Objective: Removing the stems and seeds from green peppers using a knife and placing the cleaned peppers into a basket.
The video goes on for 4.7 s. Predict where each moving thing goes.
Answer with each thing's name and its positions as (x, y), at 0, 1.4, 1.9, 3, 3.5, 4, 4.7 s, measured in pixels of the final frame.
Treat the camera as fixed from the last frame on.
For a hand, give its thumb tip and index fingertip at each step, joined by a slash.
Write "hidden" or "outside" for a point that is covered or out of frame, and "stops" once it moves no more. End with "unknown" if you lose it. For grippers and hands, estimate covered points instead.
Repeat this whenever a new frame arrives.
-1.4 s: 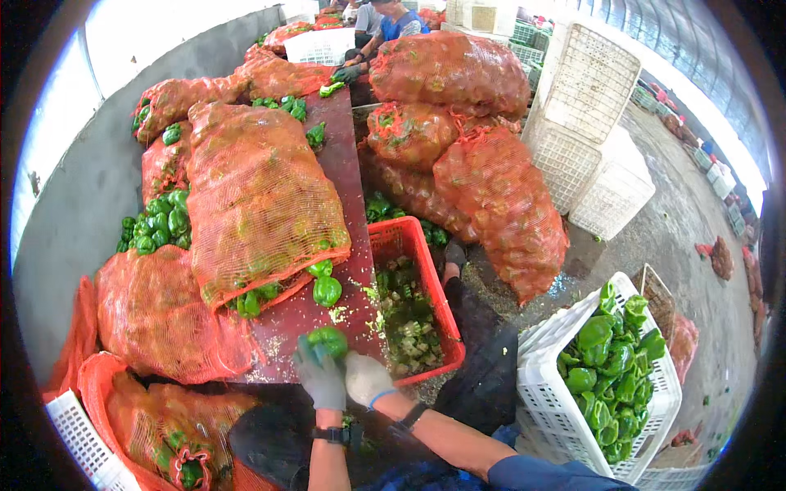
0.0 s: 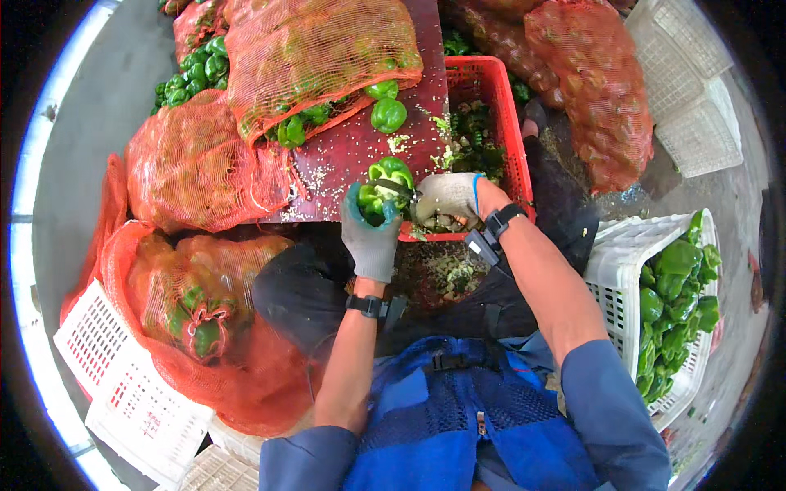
curved knife: (395, 188) hidden hidden (409, 210) (455, 175) hidden hidden
green pepper: (386, 190) (386, 244) (410, 244) (416, 224) (334, 182) (355, 178) (422, 159)
left hand: (392, 202)/(360, 180) (366, 232)/(383, 217) (403, 230)/(407, 210) (406, 227)/(410, 200) (357, 172)/(318, 159) (366, 187)/(331, 161) (411, 160)/(423, 145)
right hand: (422, 216)/(432, 218) (393, 227)/(399, 217) (422, 229)/(420, 225) (424, 243)/(426, 223) (444, 188)/(461, 179) (357, 144)/(376, 136) (418, 212)/(427, 199)

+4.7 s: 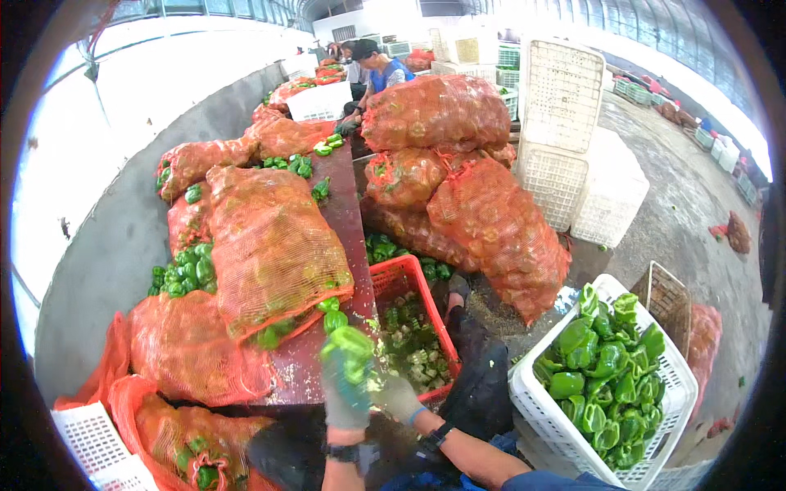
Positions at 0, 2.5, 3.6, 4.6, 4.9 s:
curved knife: hidden (369, 371) (360, 390) (343, 329) (339, 311)
green pepper half: hidden (345, 405) (346, 399) (315, 374) (289, 378)
left hand: (341, 354)/(349, 343) (357, 404)/(339, 385) (332, 395)/(347, 384) (329, 374)/(304, 360) (273, 376)/(283, 368)
right hand: (368, 391)/(374, 380) (396, 418)/(371, 403) (357, 388)/(361, 385) (336, 330)/(345, 313) (333, 329)/(342, 312)

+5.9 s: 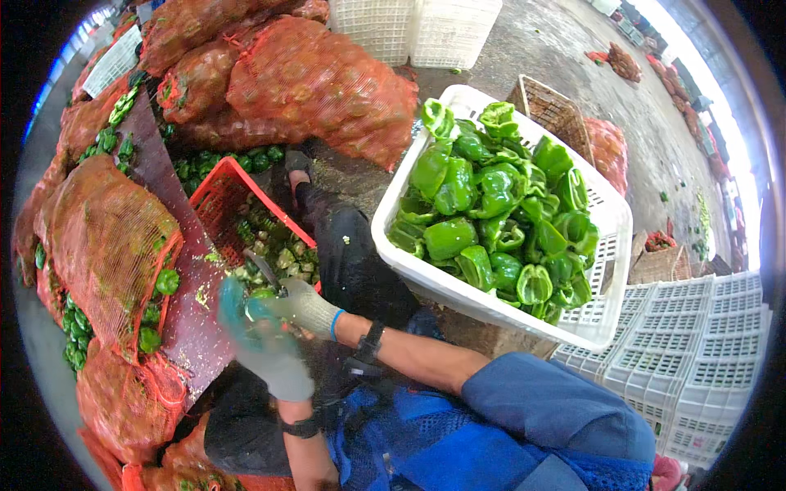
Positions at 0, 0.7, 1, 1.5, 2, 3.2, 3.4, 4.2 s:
curved knife: (265, 273) (222, 300) (243, 320) (256, 335) hidden (216, 293) (220, 307) (210, 299)
green pepper: (260, 302) (227, 331) (225, 335) (226, 333) (225, 330) (236, 348) (231, 346) (207, 350)
left hand: (267, 310)/(236, 279) (219, 338)/(208, 326) (217, 344)/(207, 334) (216, 345)/(211, 339) (227, 334)/(211, 334) (222, 355)/(219, 341) (220, 356)/(219, 340) (209, 345)/(194, 340)
right hand: (265, 295)/(271, 303) (226, 323)/(241, 316) (253, 331)/(255, 318) (258, 338)/(254, 328) (253, 329)/(256, 323) (225, 312)/(235, 312) (227, 327)/(238, 318) (210, 309)/(210, 296)

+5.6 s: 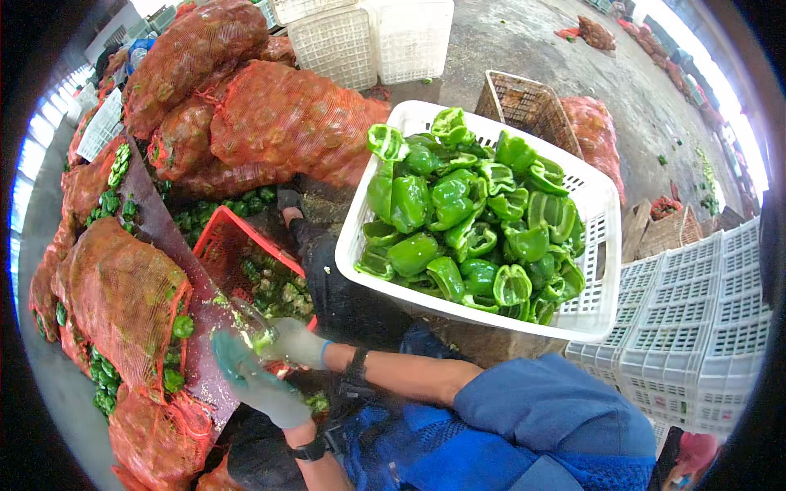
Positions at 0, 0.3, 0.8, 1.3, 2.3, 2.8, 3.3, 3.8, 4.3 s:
curved knife: hidden hidden (256, 358) (260, 307) (267, 298) (289, 314) (307, 294) (299, 289) (311, 286)
green pepper half: (259, 339) (268, 371) (284, 376) (278, 375) (236, 361) (227, 347) hidden hidden hidden
left hand: (243, 354)/(231, 328) (260, 370)/(265, 351) (261, 374)/(264, 355) (247, 382)/(247, 357) (227, 361)/(207, 349) (203, 332)/(202, 315) (318, 297)/(285, 267) (207, 344)/(197, 353) (216, 309)/(201, 308)
right hand: (263, 346)/(261, 337) (272, 370)/(270, 353) (279, 387)/(283, 372) (257, 331)/(261, 309) (269, 328)/(281, 329) (292, 332)/(299, 326) (315, 315)/(314, 316) (294, 312)/(300, 315) (308, 313)/(313, 311)

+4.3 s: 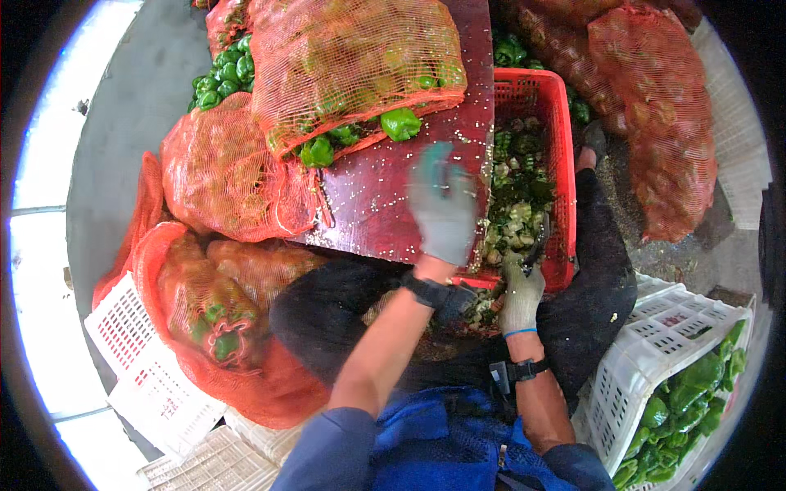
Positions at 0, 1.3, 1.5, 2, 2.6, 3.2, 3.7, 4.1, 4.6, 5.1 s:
curved knife: (538, 243) (518, 229) (527, 228) (500, 241) (557, 238) (526, 233) (507, 232) (493, 238) (480, 284) (522, 273)
green pepper: (317, 151) (482, 263) (485, 267) (464, 278) (516, 241) (503, 227) hidden hidden hidden hidden
green pepper: (400, 124) (400, 124) (400, 124) (400, 124) (400, 124) (410, 126) (426, 219) (462, 263) (457, 285) (461, 313)
left hand: (455, 170)/(438, 147) (461, 278)/(468, 241) (467, 297)/(460, 236) (445, 274)/(447, 251) (429, 225)/(423, 200) (407, 127)/(397, 115) (430, 228)/(415, 197) (459, 274)/(453, 246) (449, 282)/(450, 255) (450, 322)/(458, 279)
right hand: (509, 258)/(511, 258) (488, 263)/(482, 236) (498, 265)/(492, 243) (477, 273)/(474, 260) (529, 242)/(527, 236) (498, 246)/(500, 246) (482, 252)/(492, 243) (467, 265)/(479, 239) (467, 284)/(479, 262) (498, 290)/(478, 284)

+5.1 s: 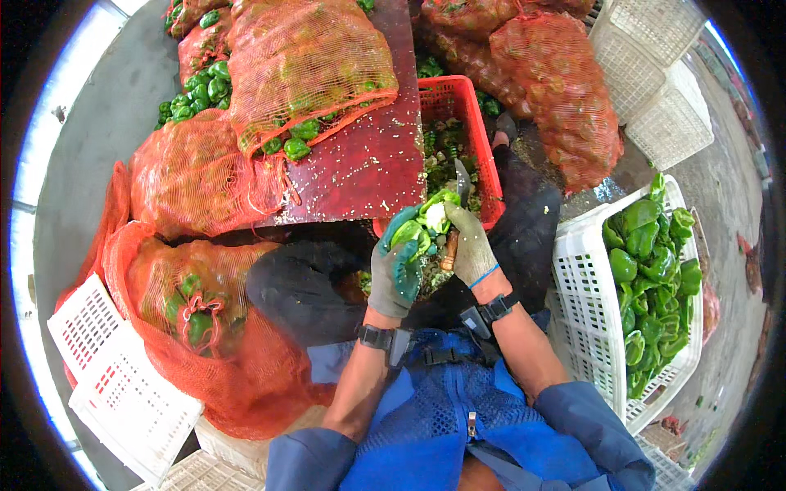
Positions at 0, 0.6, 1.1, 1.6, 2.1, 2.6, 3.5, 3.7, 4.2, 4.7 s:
curved knife: (463, 187) (452, 211) (448, 214) (443, 218) (439, 221) (452, 216) (464, 195) (470, 205) (457, 201) (431, 203)
green pepper: (424, 223) (438, 231) (435, 240) (432, 248) (428, 239) (436, 236) (398, 223) (392, 196) (368, 194) (427, 229)
green pepper half: (409, 238) (423, 209) (661, 323) hidden hidden hidden hidden hidden hidden hidden
left hand: (417, 237)/(415, 208) (431, 211)/(420, 174) (575, 260)/(551, 190) (416, 234)/(428, 233) (412, 230)/(415, 217) (440, 234)/(434, 218) (377, 221)/(386, 202) (371, 200)/(369, 182) (351, 194)/(353, 180) (423, 232)/(418, 214)
right hand: (448, 203)/(432, 206) (435, 223)/(429, 230) (430, 222)/(427, 219) (423, 247)/(426, 238) (425, 238)/(437, 232) (439, 229)/(434, 232) (442, 217)/(439, 214) (445, 227)/(452, 223) (437, 218)/(436, 224) (422, 225)/(419, 242)

